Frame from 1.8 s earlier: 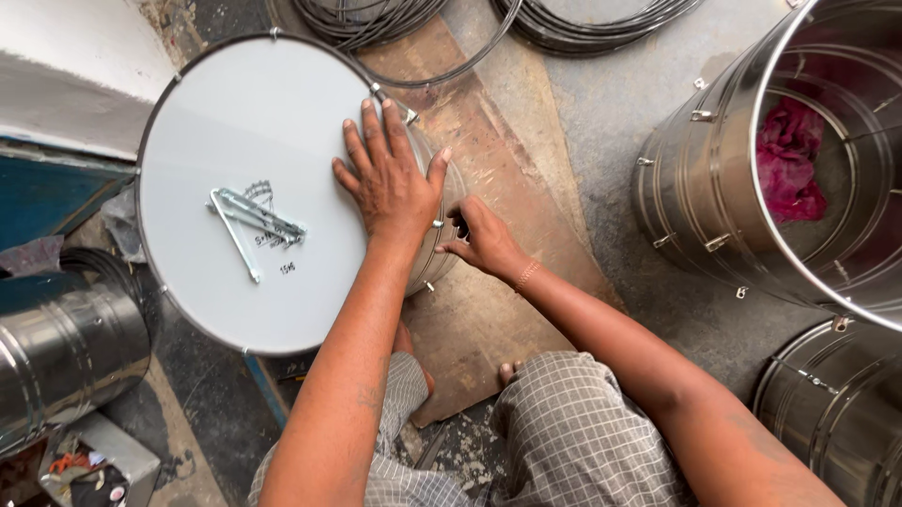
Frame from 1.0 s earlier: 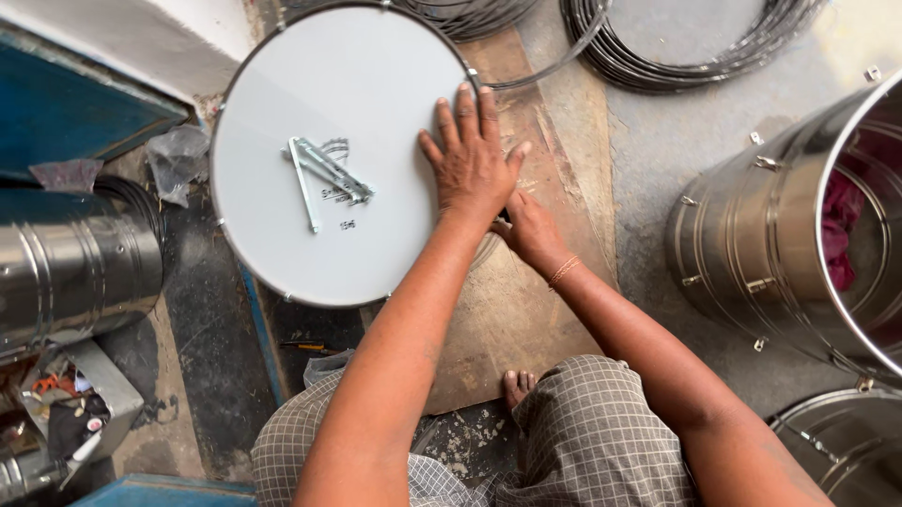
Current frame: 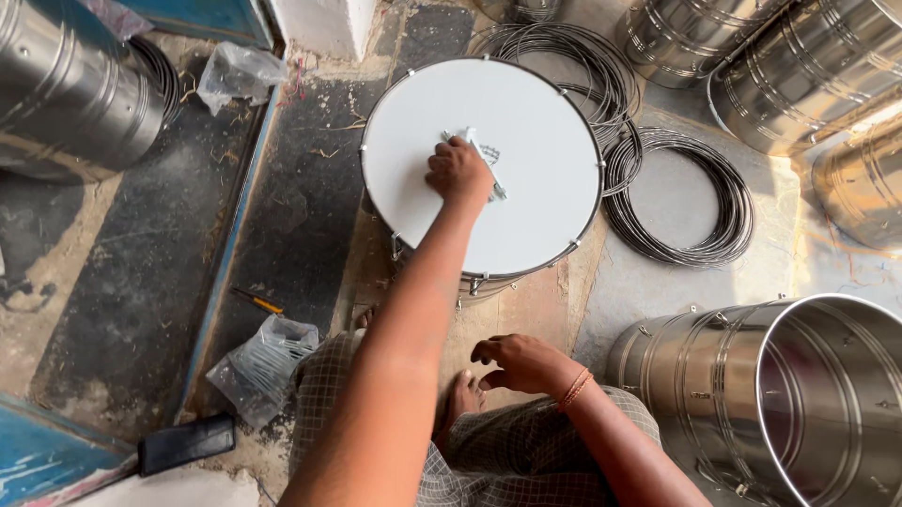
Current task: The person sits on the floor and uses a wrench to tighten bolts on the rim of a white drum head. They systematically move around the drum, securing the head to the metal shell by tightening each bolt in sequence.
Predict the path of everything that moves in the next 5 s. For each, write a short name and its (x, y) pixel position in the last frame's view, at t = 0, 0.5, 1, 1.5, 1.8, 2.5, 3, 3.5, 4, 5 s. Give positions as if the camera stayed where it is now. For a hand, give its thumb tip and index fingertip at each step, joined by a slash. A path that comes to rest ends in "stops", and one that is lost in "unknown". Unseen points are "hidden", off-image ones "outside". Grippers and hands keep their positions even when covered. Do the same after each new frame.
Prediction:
bunch of long silver bolts: (474, 158) (496, 175) (317, 200) (317, 313) (315, 329) hidden hidden hidden hidden hidden
small steel wrench: hidden (522, 358) (530, 356) (561, 337) (640, 336) hidden hidden hidden hidden outside
left hand: (474, 163)/(449, 148) (492, 174)/(484, 171) (322, 223)/(305, 206) (317, 323)/(313, 314) (361, 310)/(352, 284) (465, 339)/(446, 284) (433, 285)/(426, 263) (438, 346)/(433, 325) (462, 356)/(455, 332) (490, 344)/(487, 320)
right hand: (482, 388)/(479, 360) (510, 369)/(511, 353) (520, 370)/(520, 356) (551, 346)/(551, 329) (618, 335)/(615, 316) outside outside outside outside outside

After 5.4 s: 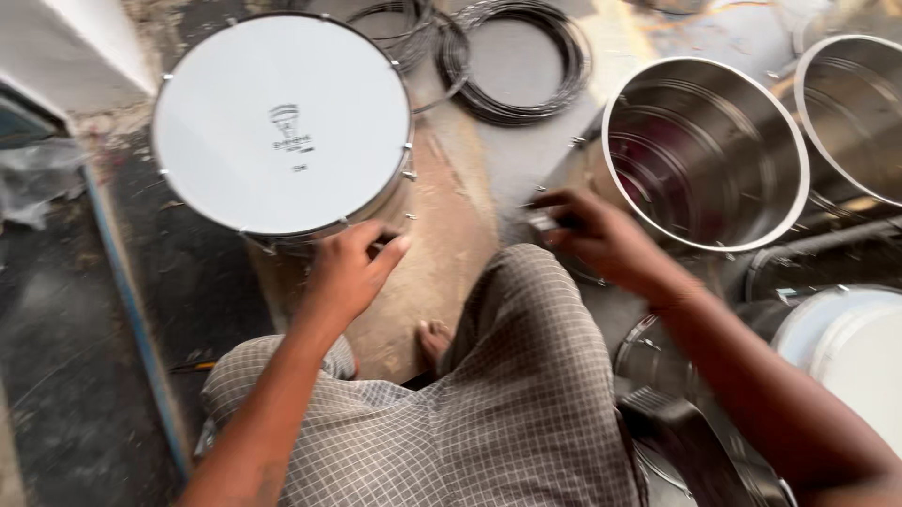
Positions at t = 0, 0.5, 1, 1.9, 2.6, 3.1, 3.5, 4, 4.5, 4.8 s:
small steel wrench: (545, 221) (379, 266) (355, 279) (372, 279) (361, 278) (353, 278) (362, 279) (371, 280) (350, 286) (355, 284)
left hand: (404, 243)/(398, 233) (327, 200)/(316, 210) (364, 189)/(335, 160) (375, 186)/(343, 153) stops
right hand: (555, 236)/(542, 204) (367, 263)/(376, 271) (340, 281)/(342, 276) (363, 293)/(368, 285) (399, 249)/(398, 249) (345, 287)/(347, 280) (391, 251)/(388, 250) (377, 291)/(374, 285) (344, 289)/(351, 281) (347, 290)/(354, 279)

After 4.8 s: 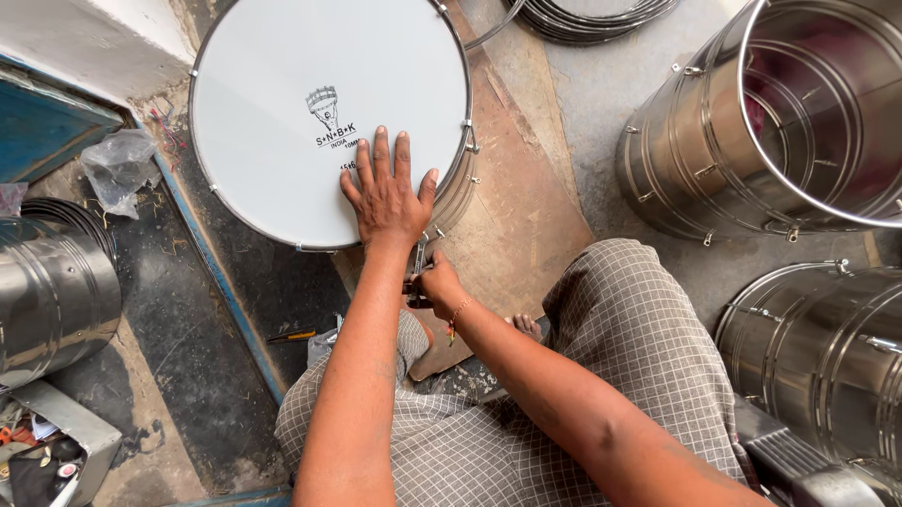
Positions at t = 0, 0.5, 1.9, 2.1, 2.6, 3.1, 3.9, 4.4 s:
small steel wrench: (419, 266) (441, 224) (440, 260) (423, 260) hidden hidden (447, 249) hidden
left hand: (434, 171)/(402, 133) (436, 172)/(404, 135) (431, 172)/(399, 136) (430, 171)/(399, 135) (427, 172)/(396, 134) (422, 171)/(389, 135) (419, 171)/(386, 137) (415, 177)/(383, 142)
right hand: (411, 273)/(417, 261) (456, 218)/(456, 217) (439, 272)/(442, 262) (409, 262)/(414, 255) (462, 222)/(464, 223) (400, 263)/(407, 254) (448, 268)/(454, 260) (396, 261)/(397, 261)

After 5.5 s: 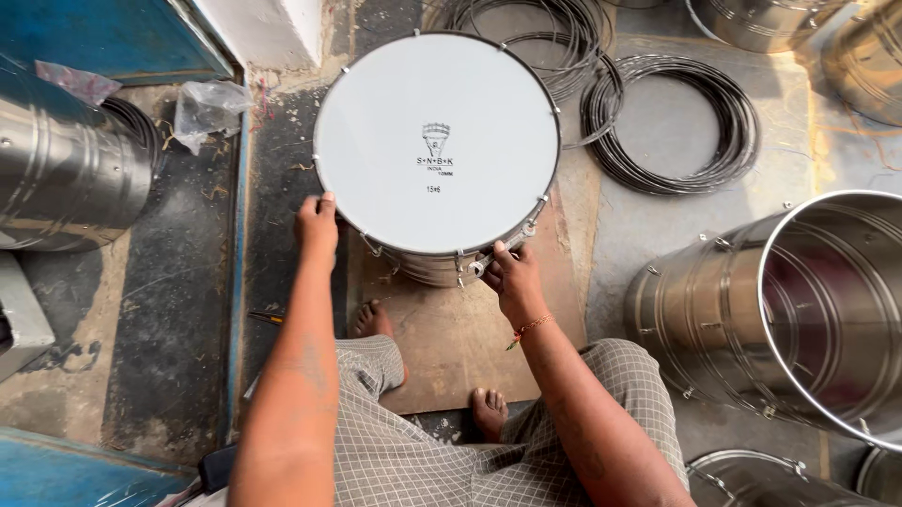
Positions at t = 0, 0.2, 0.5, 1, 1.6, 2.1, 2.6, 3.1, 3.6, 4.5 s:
small steel wrench: (500, 252) (510, 249) (568, 181) (577, 229) (527, 269) (524, 270) hidden hidden hidden (510, 292)
left hand: (331, 194)/(317, 197) (339, 205)/(336, 214) (414, 243)/(423, 253) (520, 204)/(501, 196) (567, 220)/(548, 164) (565, 218)/(549, 165) (563, 216)/(548, 164) stops
right hand: (499, 243)/(502, 243) (505, 241)/(508, 241) (563, 186)/(564, 186) (575, 242)/(572, 234) (504, 272)/(519, 265) (502, 264)/(515, 253) (503, 264)/(512, 254) (506, 265)/(512, 252) (507, 265)/(514, 253) (509, 289)/(510, 287)

